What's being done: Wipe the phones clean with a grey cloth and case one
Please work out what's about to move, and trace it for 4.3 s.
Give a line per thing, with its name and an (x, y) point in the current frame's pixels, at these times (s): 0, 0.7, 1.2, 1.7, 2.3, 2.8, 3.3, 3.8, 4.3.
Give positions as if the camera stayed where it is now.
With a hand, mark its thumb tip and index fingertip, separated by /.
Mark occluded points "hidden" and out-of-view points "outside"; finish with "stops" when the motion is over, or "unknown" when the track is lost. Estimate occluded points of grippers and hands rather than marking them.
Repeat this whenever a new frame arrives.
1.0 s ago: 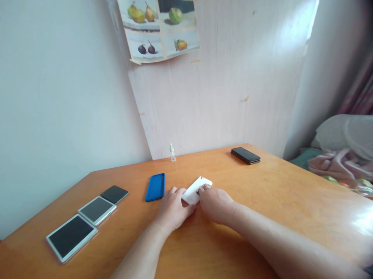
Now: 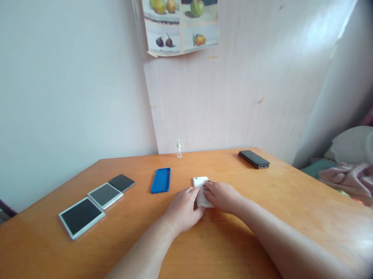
small grey cloth: (205, 188) (200, 195) (198, 197) (204, 187) (195, 197) (191, 196) (188, 198) (194, 193) (202, 196)
left hand: (202, 208)/(206, 195) (192, 192)/(194, 188) (196, 200)/(192, 180) (198, 200)/(192, 180) (197, 200)/(193, 188) (195, 202)/(189, 187) (193, 203)/(188, 180) (192, 205)/(186, 177) (194, 205)/(191, 196)
right hand: (207, 192)/(206, 190) (211, 200)/(197, 196) (205, 200)/(193, 197) (208, 191)/(200, 186) (202, 197)/(194, 195) (200, 199)/(193, 200) (197, 201)/(186, 196) (199, 195)/(190, 191) (206, 197)/(199, 198)

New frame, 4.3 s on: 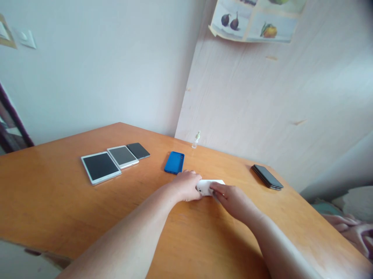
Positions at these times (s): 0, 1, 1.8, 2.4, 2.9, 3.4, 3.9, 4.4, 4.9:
white phone: (210, 188) (211, 187) (210, 185) (209, 187) (209, 183) (209, 181) (210, 180) (213, 178) (218, 180)
small grey cloth: (212, 191) (221, 186) (202, 188) (210, 192) (210, 189) (210, 185) (210, 180) (228, 177) (232, 174)
left hand: (202, 196)/(200, 187) (203, 197)/(200, 187) (203, 195)/(199, 187) (204, 195)/(200, 187) (207, 193)/(201, 185) (205, 191)/(198, 184) (203, 191)/(196, 184) (202, 186)/(203, 176) (207, 185)/(209, 182)
right hand: (216, 193)/(208, 192) (221, 185)/(219, 187) (209, 190)/(204, 191) (217, 195)/(212, 195) (218, 190)/(213, 190) unknown

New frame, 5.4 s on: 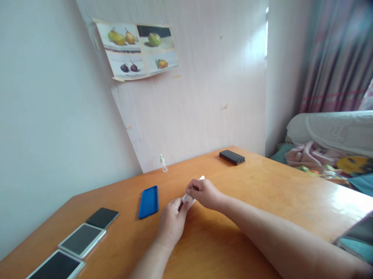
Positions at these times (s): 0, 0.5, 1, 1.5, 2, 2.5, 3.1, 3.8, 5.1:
small grey cloth: (189, 191) (188, 192) (189, 191) (189, 191) (192, 187) (194, 185) (190, 189) (190, 189) (198, 182)
right hand: (191, 188)/(191, 189) (191, 189)/(190, 190) (187, 195)/(186, 196) (191, 189)/(190, 191) (194, 187)/(192, 190) (196, 185)/(195, 187) (193, 189)/(191, 191) (193, 188)/(191, 191) (198, 180)/(198, 184)

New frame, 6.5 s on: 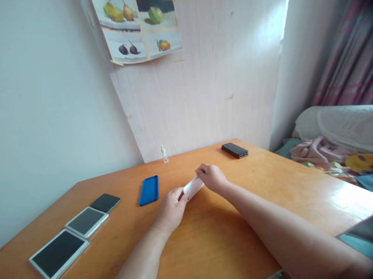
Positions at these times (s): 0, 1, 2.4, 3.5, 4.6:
left hand: (189, 194)/(189, 200) (189, 194)/(189, 200) (188, 194)/(188, 200) (188, 194)/(188, 200) (190, 197)/(179, 185)
right hand: (198, 172)/(199, 177) (196, 174)/(197, 179) (191, 178)/(193, 184) (194, 176)/(195, 181) (198, 179)/(198, 181)

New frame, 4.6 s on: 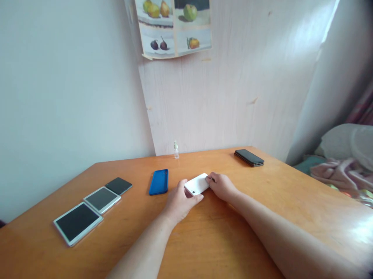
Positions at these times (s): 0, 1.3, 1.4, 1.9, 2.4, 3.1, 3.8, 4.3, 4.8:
white phone: (198, 184) (198, 194) stops
small grey cloth: (209, 181) (202, 187) (202, 188) (190, 196) hidden hidden (195, 198) (204, 198) (208, 194)
left hand: (199, 195)/(188, 182) (196, 208)/(191, 191) (195, 208)/(190, 188) (194, 207)/(187, 180) (195, 206)/(186, 178) (196, 208)/(187, 180) (196, 206)/(191, 196) stops
right hand: (208, 179)/(208, 182) (206, 187)/(200, 189) (207, 189)/(201, 191) (195, 195)/(191, 199) (195, 195)/(186, 193) (204, 193)/(202, 184) (202, 207)/(194, 194) (211, 208)/(202, 197) (212, 201)/(205, 194)

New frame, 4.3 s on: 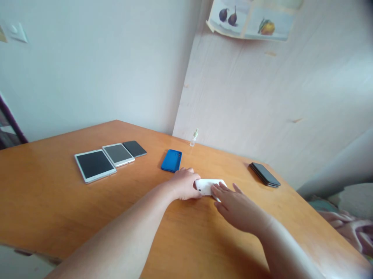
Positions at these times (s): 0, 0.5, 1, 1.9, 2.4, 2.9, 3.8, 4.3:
small grey cloth: (213, 192) (217, 190) (211, 186) (214, 185) (213, 182) hidden hidden hidden
left hand: (203, 197)/(200, 185) (203, 197)/(201, 185) (203, 197)/(200, 183) (201, 196)/(200, 169) (202, 196)/(201, 170) (202, 197)/(200, 169) (201, 195)/(200, 182) (200, 194)/(200, 185)
right hand: (218, 204)/(210, 190) (220, 198)/(213, 189) (215, 192)/(206, 182) (215, 185)/(209, 178) (211, 183)/(208, 178) (214, 183)/(213, 177) (216, 193)/(213, 181) (215, 194)/(214, 182)

